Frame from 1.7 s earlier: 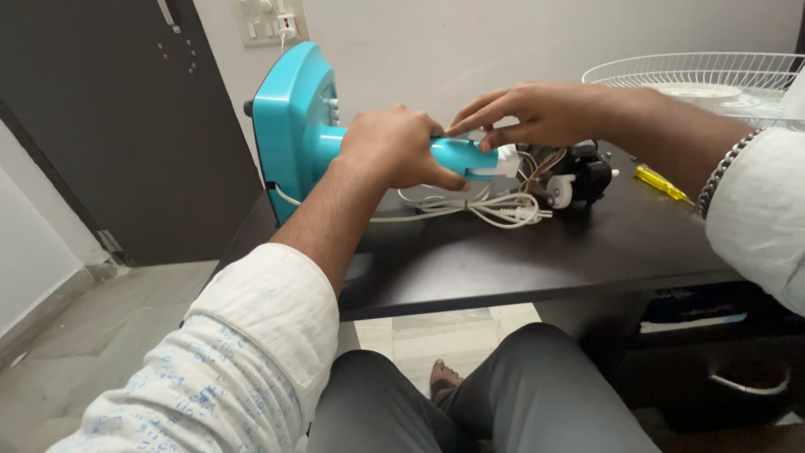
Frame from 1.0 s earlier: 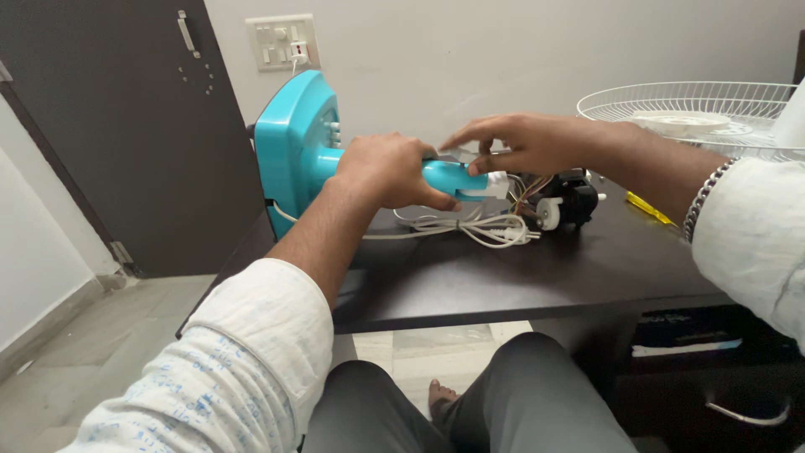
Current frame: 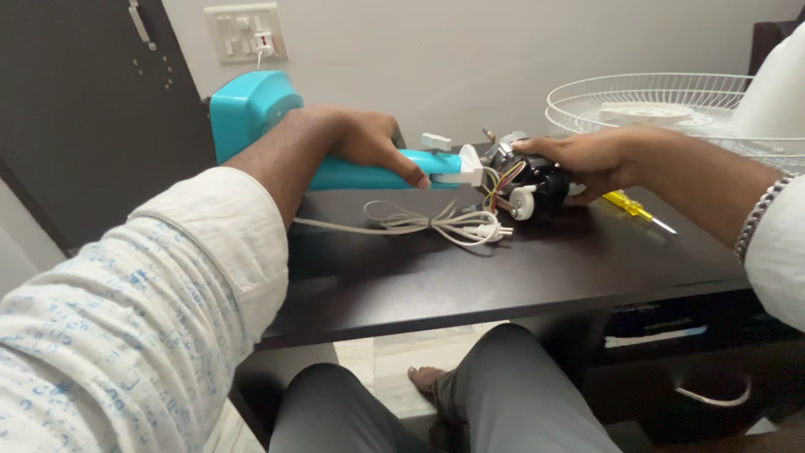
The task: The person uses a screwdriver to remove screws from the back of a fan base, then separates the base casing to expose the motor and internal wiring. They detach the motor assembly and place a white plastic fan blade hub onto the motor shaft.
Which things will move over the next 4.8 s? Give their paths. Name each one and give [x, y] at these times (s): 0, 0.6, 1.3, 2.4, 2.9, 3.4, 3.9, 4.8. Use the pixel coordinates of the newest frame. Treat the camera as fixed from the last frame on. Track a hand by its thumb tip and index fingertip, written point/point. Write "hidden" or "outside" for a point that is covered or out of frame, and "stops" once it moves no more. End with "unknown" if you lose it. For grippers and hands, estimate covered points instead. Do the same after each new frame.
turquoise table fan body with motor: [365, 172] [341, 120] [329, 128] [350, 166] [330, 170] [297, 175] [289, 177] [288, 186]
round white slotted plastic motor cover: [645, 113] [645, 113] [645, 113] [645, 113] [645, 113] [645, 113] [645, 113] [663, 105]
bundled white power cord: [436, 224] [421, 231] [426, 214] stops
left hand: [418, 194]/[383, 167] [409, 144]/[379, 112] [408, 162]/[382, 110] [400, 184]/[415, 161] [381, 181]/[401, 162] [342, 193]/[365, 161] [349, 215]/[355, 160] [375, 210]/[382, 130]
right hand: [517, 143]/[523, 176] [472, 219]/[496, 225] [536, 130]/[576, 60] [543, 223]/[543, 139] [554, 226]/[556, 139] [654, 163]/[656, 145] [673, 134]/[683, 101] [666, 109]/[687, 98]

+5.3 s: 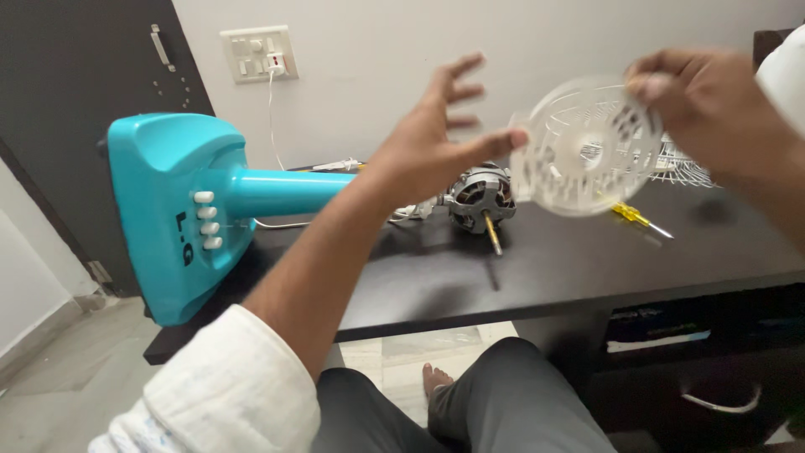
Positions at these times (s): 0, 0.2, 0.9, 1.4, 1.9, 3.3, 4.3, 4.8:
turquoise table fan body with motor: [292, 193] [292, 193] [300, 194] [292, 193] [274, 193] [297, 196] [313, 191] [309, 190]
round white slotted plastic motor cover: [587, 148] [538, 214] [543, 243] [517, 241] [508, 188] [498, 169] [479, 152] [481, 151]
left hand: [518, 147]/[477, 63] [527, 204]/[519, 153] [398, 231]/[408, 161] [404, 221]/[392, 194] [407, 224]/[394, 204] [483, 234]/[470, 98] [485, 220]/[511, 123] [479, 228]/[500, 124]
right hand: [638, 83]/[625, 97] [583, 151]/[570, 171] [577, 212]/[562, 212] [559, 208]/[539, 187] [539, 157]/[532, 147] [504, 209]/[501, 174] [502, 214]/[524, 139] [497, 212]/[511, 144]

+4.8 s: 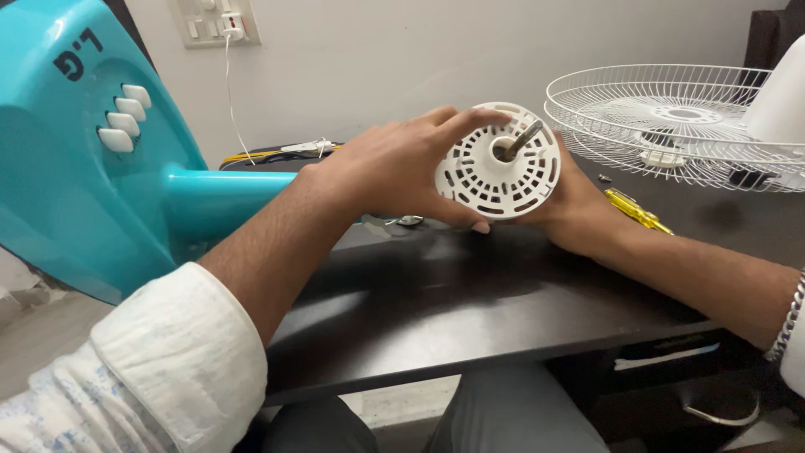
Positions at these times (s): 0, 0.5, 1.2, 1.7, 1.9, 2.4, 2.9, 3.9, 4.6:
left hand: [477, 239]/[502, 108] [475, 226]/[483, 90] [468, 228]/[481, 87] [474, 226]/[483, 89] [473, 226]/[482, 92] [489, 237]/[476, 105] [481, 223]/[503, 107] [505, 226]/[499, 123] [503, 223]/[492, 96]
right hand: [495, 214]/[510, 131] [503, 200]/[512, 133] [497, 205]/[508, 127] [498, 204]/[503, 148] [497, 207]/[506, 140] [497, 204]/[500, 159] [492, 208]/[500, 144] [491, 207]/[497, 148] [496, 206]/[500, 155]

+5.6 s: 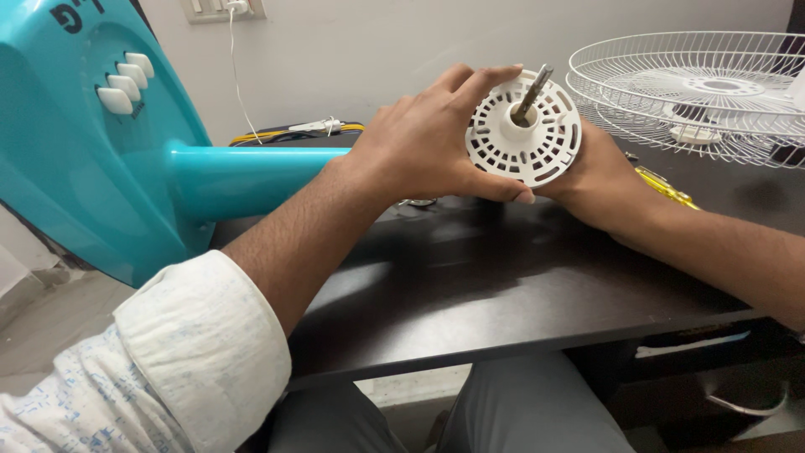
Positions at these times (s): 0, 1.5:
right hand: [511, 186]/[519, 133] [510, 202]/[505, 138]

